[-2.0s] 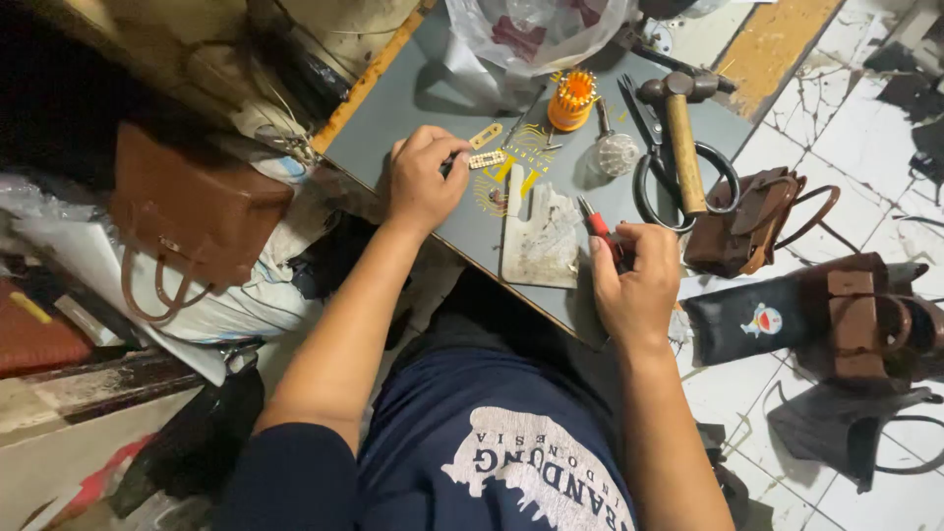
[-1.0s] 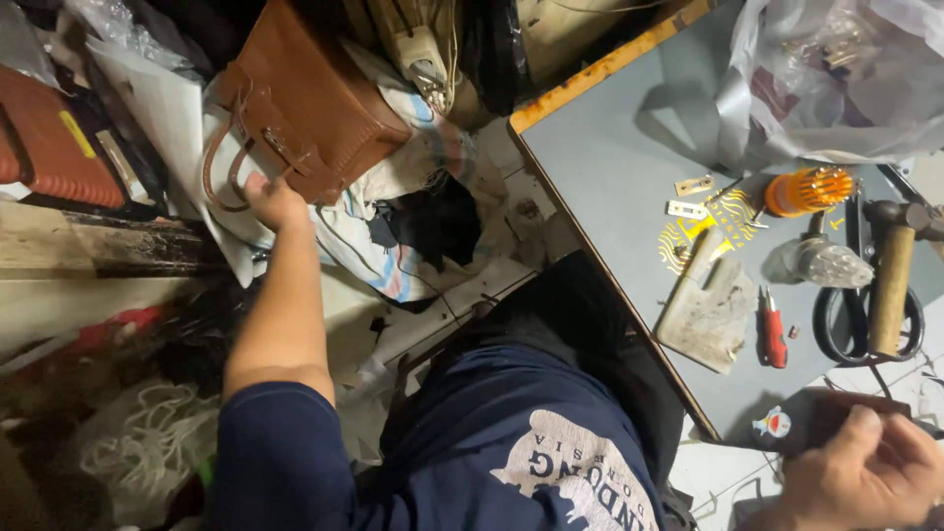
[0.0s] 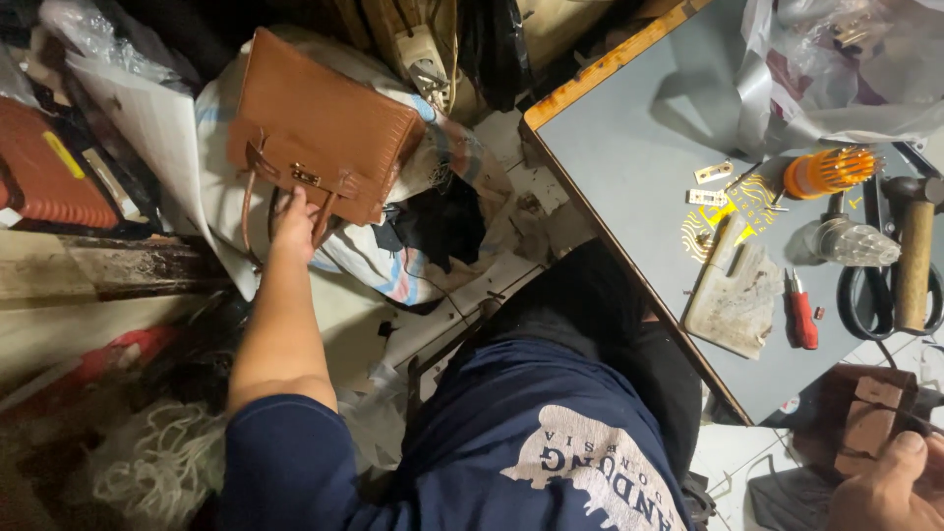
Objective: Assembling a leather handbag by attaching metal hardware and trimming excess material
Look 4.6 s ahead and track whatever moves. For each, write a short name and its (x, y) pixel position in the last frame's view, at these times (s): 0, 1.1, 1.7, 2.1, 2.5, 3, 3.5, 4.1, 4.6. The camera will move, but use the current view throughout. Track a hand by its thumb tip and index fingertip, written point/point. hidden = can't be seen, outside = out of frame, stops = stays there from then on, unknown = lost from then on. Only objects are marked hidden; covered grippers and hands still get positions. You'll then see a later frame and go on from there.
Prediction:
tan crocodile-pattern leather handbag: (322, 130) (480, 454) outside outside (569, 456) (492, 483) (485, 444) (492, 417) (515, 405)
left hand: (297, 187)/(304, 193) (368, 353)/(355, 346) (562, 366)/(571, 361) (388, 301)/(344, 244) (397, 271)/(379, 237) (428, 286)/(402, 279) (438, 271)/(403, 268) (447, 273)/(423, 264) (481, 263)/(458, 261)
right hand: (916, 451)/(916, 434) (644, 486)/(749, 381) (619, 489)/(701, 403) (657, 490)/(714, 397) (631, 473)/(675, 398) (573, 516)/(571, 483) (618, 396)/(627, 390) (632, 374)/(628, 376) (620, 442)/(625, 421)

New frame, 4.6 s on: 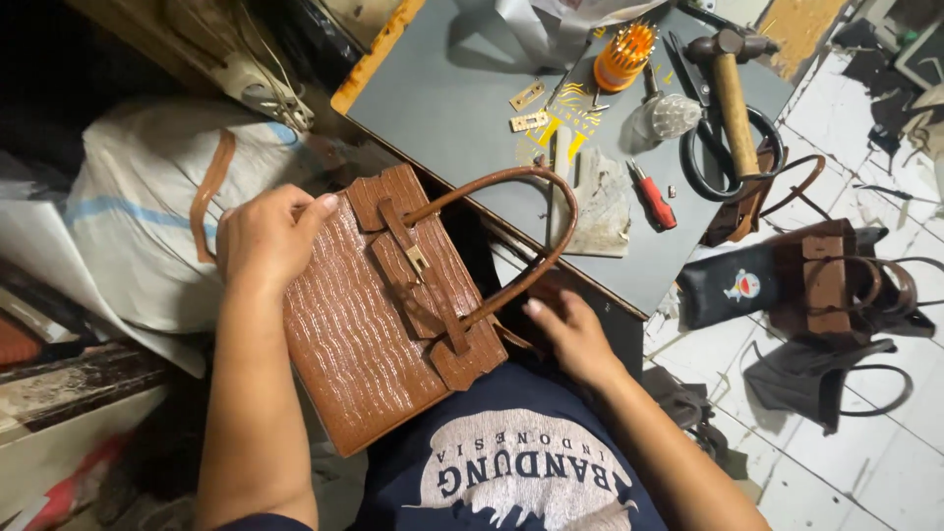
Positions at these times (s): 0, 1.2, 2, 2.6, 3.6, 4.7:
tan crocodile-pattern leather handbag: (386, 307) (346, 278) (335, 274) stops
small gold metal clasp plate: (527, 96) hidden (427, 262) (420, 258) (420, 258) (440, 281)
left hand: (329, 205)/(312, 214) (424, 277)/(423, 263) (420, 270)/(424, 263) (420, 267)/(425, 270) (422, 267)/(420, 263) (335, 252)/(337, 228)
right hand: (530, 309)/(534, 292) (502, 78)/(493, 67) (431, 272)/(426, 274) (434, 272)/(431, 260) (432, 271)/(430, 268) (440, 286)/(442, 288)

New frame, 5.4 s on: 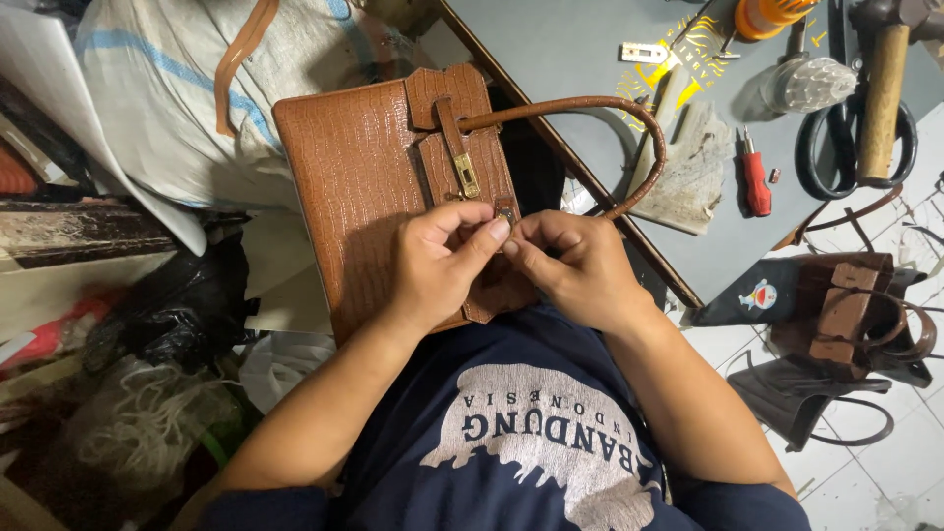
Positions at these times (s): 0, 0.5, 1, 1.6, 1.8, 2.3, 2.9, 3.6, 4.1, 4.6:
tan crocodile-pattern leather handbag: (395, 199) (396, 195) (400, 190) (418, 181) (436, 193) (464, 196) (454, 191) (413, 177) (409, 180) (423, 161)
small gold metal clasp plate: (504, 218) (486, 204) (488, 212) (499, 206) (504, 211) (517, 226) (505, 224) (497, 190) (494, 196) (479, 186)
wooden-handled hammer: (883, 86) (883, 86) (883, 86) (883, 86) (883, 86) outside outside stops
large black scissors: (848, 115) (848, 115) (848, 115) (848, 115) (848, 115) (848, 115) (872, 148) (885, 135) (655, 228) (563, 183)
left hand: (504, 227)/(501, 218) (485, 212)/(477, 205) (491, 222)/(483, 209) (505, 226)/(488, 207) (508, 223)/(497, 210) (518, 243)/(518, 222) (508, 241)/(500, 223) (499, 210)/(494, 195) (501, 207)/(496, 196) (484, 199)/(477, 185)
right hand: (512, 248)/(510, 249) (509, 246)/(501, 244) (494, 245)/(499, 251) (508, 249)/(512, 248) (576, 249)/(579, 241) outside (881, 190)/(920, 182) (869, 182)/(878, 182) (560, 253)/(576, 243) (486, 244)/(516, 222)

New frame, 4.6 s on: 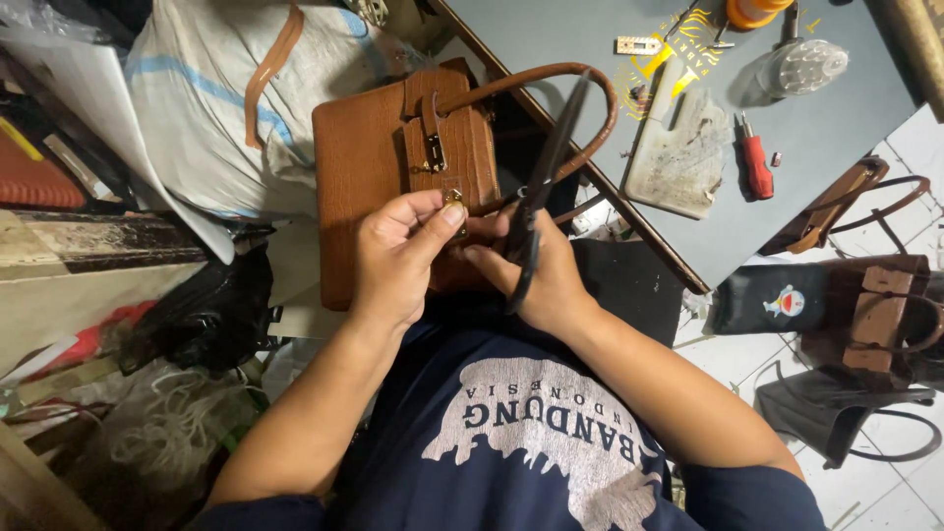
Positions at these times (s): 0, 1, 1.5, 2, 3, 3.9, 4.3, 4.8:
tan crocodile-pattern leather handbag: (401, 180) (414, 183) (411, 179) (412, 179) (391, 185) (379, 194) stops
small gold metal clasp plate: (454, 201) (524, 193) (526, 197) (525, 209) (529, 222) (528, 226) (530, 228) (543, 247)
large black scissors: (540, 195) (625, 181) (626, 183) (632, 214) (556, 266) (558, 267) (560, 267) (589, 291)
left hand: (459, 212)/(453, 200) (533, 199)/(528, 194) (534, 209)/(526, 204) (534, 216)/(527, 209) (538, 236)/(532, 233) (534, 240)/(529, 240) (536, 246)/(534, 243) (534, 263)/(536, 249)
right hand: (464, 254)/(492, 233) (532, 230)/(554, 215) (530, 229)/(554, 219) (526, 245)/(558, 233) (534, 295)/(542, 280) (543, 307)/(556, 299) (548, 304)/(565, 309) (581, 321)/(591, 312)

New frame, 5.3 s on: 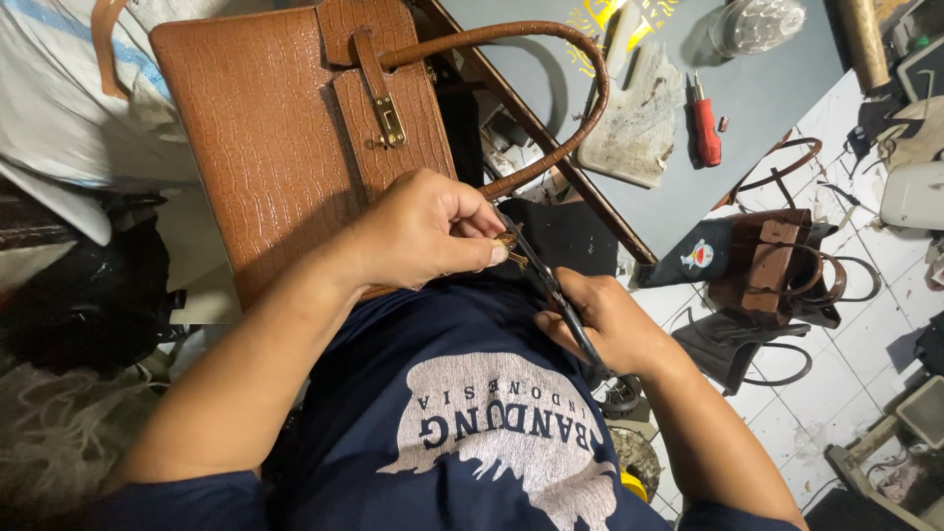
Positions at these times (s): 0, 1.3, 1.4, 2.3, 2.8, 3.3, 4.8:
tan crocodile-pattern leather handbag: (301, 148) (308, 149) (304, 145) (301, 153) (293, 153) (297, 155) (390, 150)
small gold metal clasp plate: (506, 242) (499, 252) (501, 253) (505, 252) (500, 260) (500, 265) (513, 208)
large black scissors: (549, 288) (588, 192) (591, 190) (584, 251) (563, 298) (570, 300) (850, 150)
left hand: (488, 260)/(499, 246) (491, 269)/(494, 236) (492, 271)/(495, 236) (487, 264)/(492, 258) (480, 271)/(487, 266) (482, 274)/(487, 270) (503, 225)/(507, 217)
right hand: (547, 324)/(563, 316) (511, 264)/(530, 234) (510, 266)/(530, 239) (539, 288)/(559, 278) (569, 333)/(591, 318) (573, 326)/(610, 321) (812, 183)/(848, 179)

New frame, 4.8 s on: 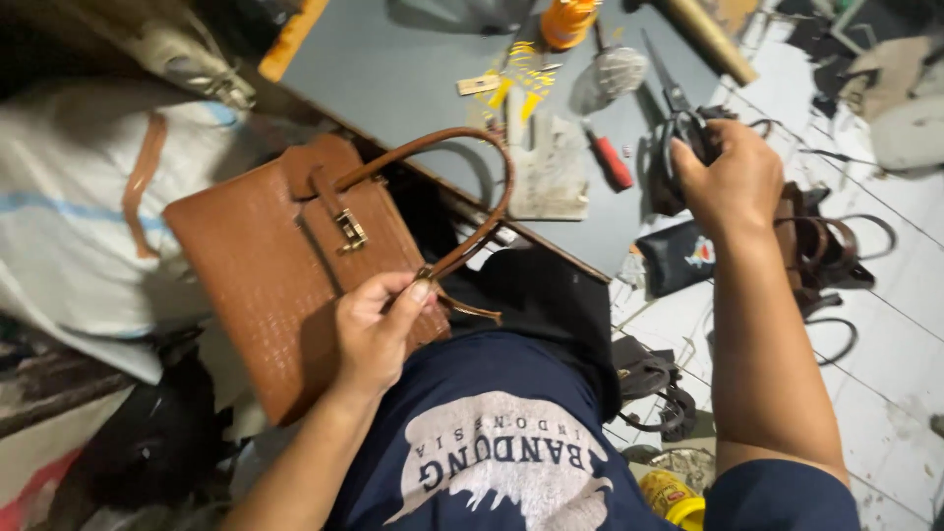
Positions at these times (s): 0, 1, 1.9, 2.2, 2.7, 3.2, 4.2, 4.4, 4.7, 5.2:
tan crocodile-pattern leather handbag: (302, 273) (305, 268) (291, 252) (282, 259) (275, 270) (247, 316) (256, 325) (262, 319) (253, 313) (276, 266)
small gold metal clasp plate: (425, 276) (407, 272) (317, 240) (323, 245) (319, 285) (223, 295) (368, 285) (392, 285) (414, 277) hidden
left hand: (420, 294)/(424, 284) (408, 284)/(410, 278) (315, 251)/(315, 241) (323, 258)/(321, 248) (318, 302)/(320, 287) (212, 321)/(215, 301) (325, 293)/(350, 291) (366, 286)/(373, 287) (391, 270)/(403, 273) (394, 272)/(400, 205)
right hand: (683, 149)/(713, 133) (518, 265)/(518, 242) (668, 512)/(633, 497) (621, 482)/(613, 472) (445, 223)/(413, 169) (403, 224)/(384, 197) (401, 338)/(392, 318) (415, 306)/(395, 275) (434, 284)/(414, 265) (468, 209)/(474, 211)

